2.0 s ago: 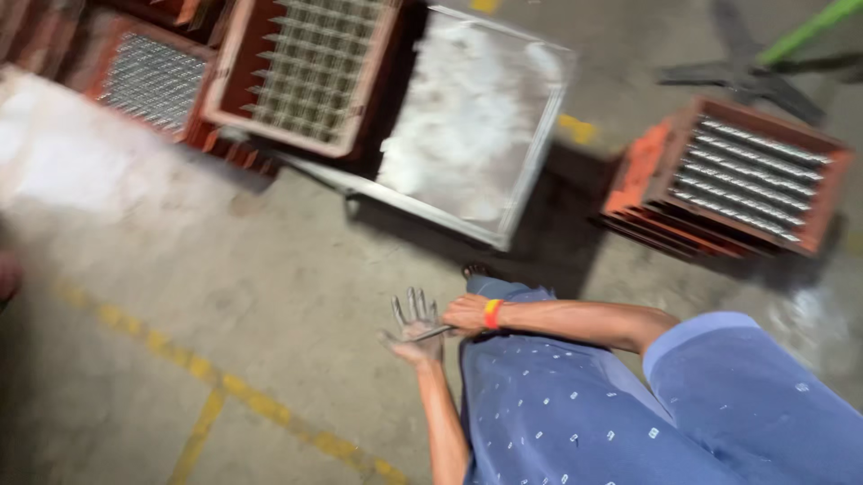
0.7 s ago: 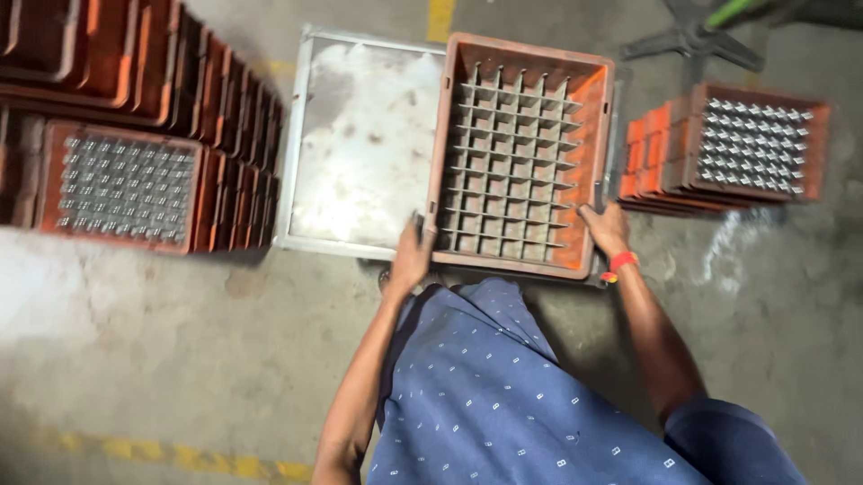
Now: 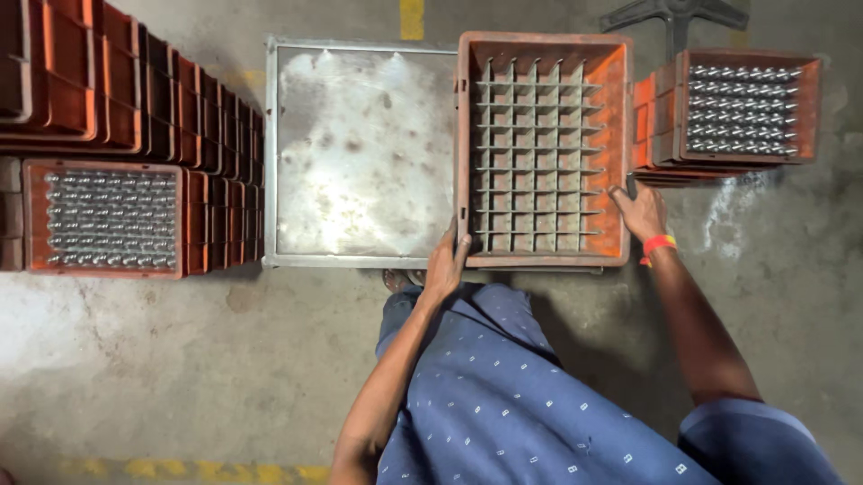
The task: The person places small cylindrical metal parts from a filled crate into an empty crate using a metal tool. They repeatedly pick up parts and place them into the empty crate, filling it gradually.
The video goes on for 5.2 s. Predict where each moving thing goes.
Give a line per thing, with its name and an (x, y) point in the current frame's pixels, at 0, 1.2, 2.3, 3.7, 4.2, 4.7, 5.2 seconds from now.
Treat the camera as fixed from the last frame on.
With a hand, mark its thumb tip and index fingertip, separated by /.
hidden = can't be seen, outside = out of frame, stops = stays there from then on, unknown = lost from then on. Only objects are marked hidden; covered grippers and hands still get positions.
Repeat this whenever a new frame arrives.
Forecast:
orange crate with mostly empty divider grid: (543, 151) (452, 207) stops
orange crate full of metal cylinders: (105, 218) (105, 218) (123, 219) (316, 377) (358, 250) (371, 160) (366, 149)
metal pin tool with rod handle: (631, 191) (370, 272) (250, 236) (414, 468) (377, 378) (389, 305) (460, 323)
left hand: (467, 234)/(455, 213) (291, 365)/(311, 369) (208, 389)/(215, 394) (250, 321)/(235, 318) (392, 160)/(373, 132) (422, 88)/(410, 35) (374, 104)/(361, 83)
right hand: (606, 182)/(621, 186) (374, 269)/(367, 266) (223, 244)/(249, 241) (388, 454)/(392, 450) (356, 361)/(371, 353) (369, 286)/(377, 287) (436, 311)/(439, 320)

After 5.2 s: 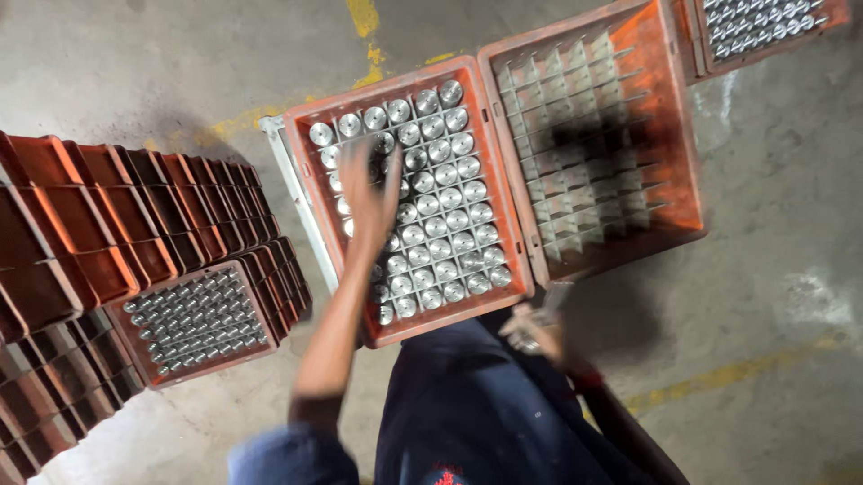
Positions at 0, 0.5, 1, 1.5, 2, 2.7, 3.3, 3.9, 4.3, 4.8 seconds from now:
orange crate full of metal cylinders: (407, 202) (390, 199) (390, 196) (401, 194) (399, 196) (412, 203) stops
metal pin tool with rod handle: (539, 318) (683, 82) (652, 89) (662, 91) (657, 87) (663, 216) (616, 259) (613, 256) (615, 208) (623, 199)
small metal cylinder: (500, 276) (500, 276) (500, 276) (500, 276) (500, 276) (500, 276) (499, 269) (509, 253) (579, 258) (619, 254)
left hand: (399, 153)/(378, 137) (317, 306)/(293, 303) (316, 298)/(333, 299) (328, 297)/(330, 298) (324, 295)/(331, 296) (485, 299)/(470, 284) (484, 269)/(492, 257) (532, 259)/(515, 237) (576, 266)/(562, 242) (625, 263)/(600, 247)
right hand: (514, 315)/(515, 319) (667, 83)/(683, 58) (627, 115)/(628, 76) (635, 115)/(633, 85) (626, 108)/(626, 75) (658, 187)/(648, 197) (596, 246)/(577, 255) (589, 244)/(574, 241) (580, 207)/(576, 195) (592, 211)/(582, 195)

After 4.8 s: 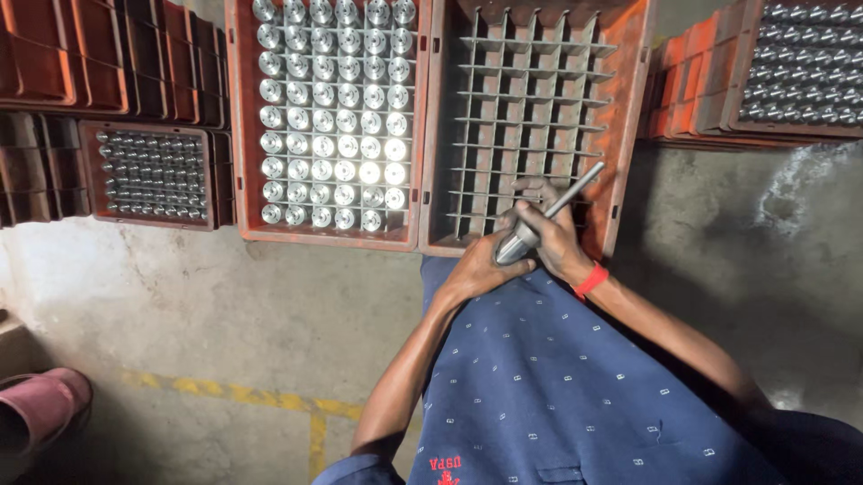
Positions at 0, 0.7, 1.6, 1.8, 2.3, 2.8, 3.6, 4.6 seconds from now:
metal pin tool with rod handle: (556, 206) (574, 226) (539, 195) (537, 195) (577, 196) (575, 226) (541, 201) (607, 196)
small metal cylinder: (511, 248) (447, 229) stops
small metal cylinder: (395, 198) (395, 200) (470, 228) (489, 233) (476, 233) stops
small metal cylinder: (395, 174) (395, 174) (395, 174) (395, 174) (395, 174) (395, 174) (448, 210) (490, 231)
left hand: (531, 269)/(520, 248) (395, 226)/(388, 203) (485, 234)/(469, 217) (503, 238)/(488, 209) (465, 250)/(463, 215) (397, 209)/(388, 182) (465, 217)/(454, 198) (466, 249)/(488, 223)
right hand: (522, 206)/(520, 188) (547, 213)/(549, 202) (502, 185)/(503, 173) (502, 186)/(502, 176) (549, 185)/(549, 174) (549, 214)/(549, 204) (509, 193)/(510, 182) (579, 181)/(582, 171)

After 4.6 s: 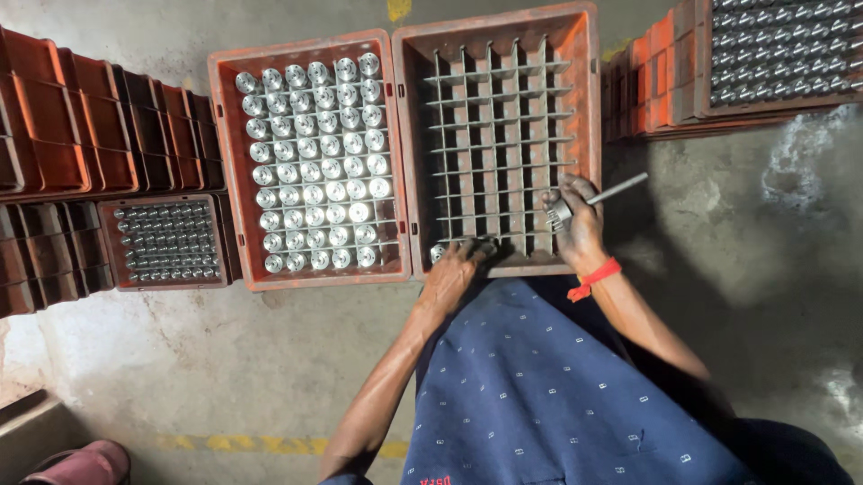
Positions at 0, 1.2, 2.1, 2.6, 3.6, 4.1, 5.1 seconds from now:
metal pin tool with rod handle: (593, 199) (535, 215) (589, 206) (569, 228) (530, 218) (610, 197) (572, 242)
small metal cylinder: (380, 189) (452, 230) (507, 251) (519, 244) stops
small metal cylinder: (378, 164) (378, 164) (378, 164) (381, 164) (493, 254) (536, 245) hidden
small metal cylinder: (375, 140) (375, 140) (375, 140) (375, 140) (375, 140) (375, 140) (368, 163)
left hand: (465, 270)/(482, 242) (475, 234)/(461, 223) (482, 270)/(499, 246) (398, 172)/(376, 157) (506, 266)/(496, 246) (514, 262)/(524, 237) (387, 172)/(361, 156)
right hand: (564, 189)/(565, 179) (505, 208)/(503, 196) (561, 196)/(561, 188) (543, 218)/(541, 209) (493, 215)/(489, 210) (581, 185)/(580, 177) (544, 232)/(540, 220)

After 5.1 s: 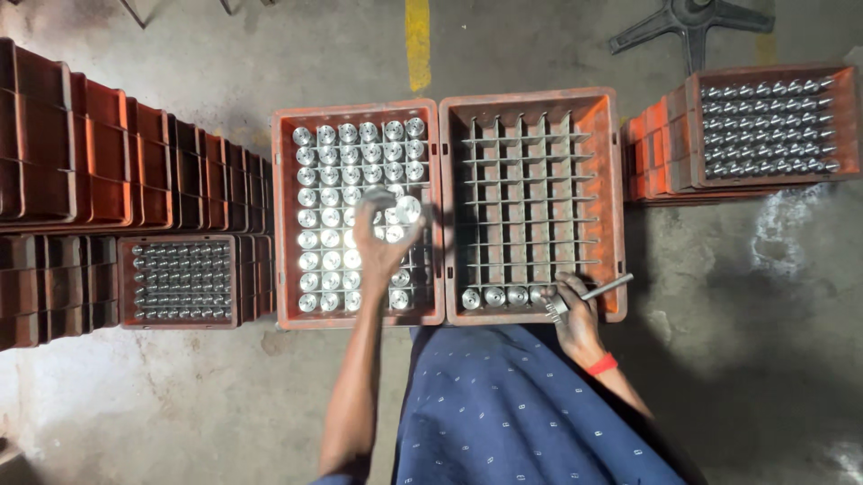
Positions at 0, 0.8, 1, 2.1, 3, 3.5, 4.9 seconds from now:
metal pin tool with rod handle: (587, 295) (582, 268) (583, 276) (603, 303) (541, 259) (585, 254) (573, 288)
small metal cylinder: (406, 210) (541, 303) (544, 306) hidden (592, 295) stops
small metal cylinder: (415, 171) (415, 171) (415, 171) (415, 170) (508, 300) (488, 289) (469, 275)
left hand: (420, 220)/(397, 204) (552, 316)/(540, 299) (553, 321)/(546, 303) (427, 178)/(404, 156) (523, 311)/(506, 294) (491, 309)/(472, 280) (399, 176)/(391, 173)
right hand: (559, 285)/(556, 273) (550, 262)/(547, 255) (547, 269)/(542, 261) (578, 288)/(575, 278) (509, 261)/(504, 254) (553, 246)/(549, 238) (544, 281)/(538, 272)

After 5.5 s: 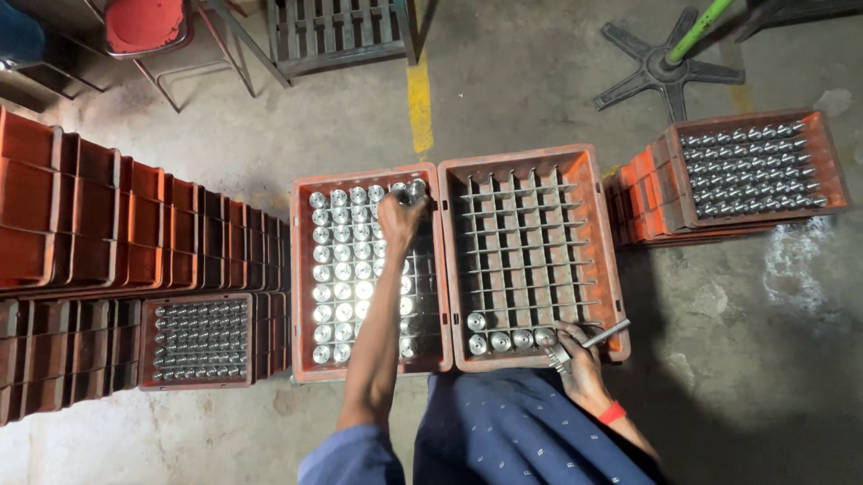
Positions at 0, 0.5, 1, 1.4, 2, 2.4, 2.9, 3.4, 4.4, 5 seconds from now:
metal pin tool with rod handle: (585, 344) (554, 312) (548, 312) (602, 298) (601, 349) (603, 359) (556, 302) (597, 299) (579, 328) (556, 308)
small metal cylinder: (409, 197) (476, 312) (522, 350) (494, 323) stops
small metal cylinder: (418, 185) (418, 185) (418, 185) (418, 185) (419, 187) (398, 202) (514, 340) (520, 326) (519, 317) (519, 317)
small metal cylinder: (408, 326) (408, 326) (408, 326) (408, 326) (408, 326) (408, 326) (408, 326) (408, 326) (393, 336) (517, 344)
left hand: (428, 193)/(405, 200) (493, 318)/(484, 309) (538, 370)/(525, 350) (479, 351)/(489, 323) (428, 200)/(408, 178) (410, 219)/(390, 202) (522, 354)/(509, 326) (521, 345)/(506, 315) (407, 346)/(388, 330) (530, 360)/(520, 337)
right hand: (562, 333)/(555, 324) (527, 307)/(522, 297) (520, 314)/(514, 306) (572, 288)/(571, 280) (575, 336)/(571, 326) (576, 345)/(572, 336) (523, 300)/(521, 292) (566, 289)/(565, 280) (551, 321)/(548, 315) (524, 306)/(521, 299)

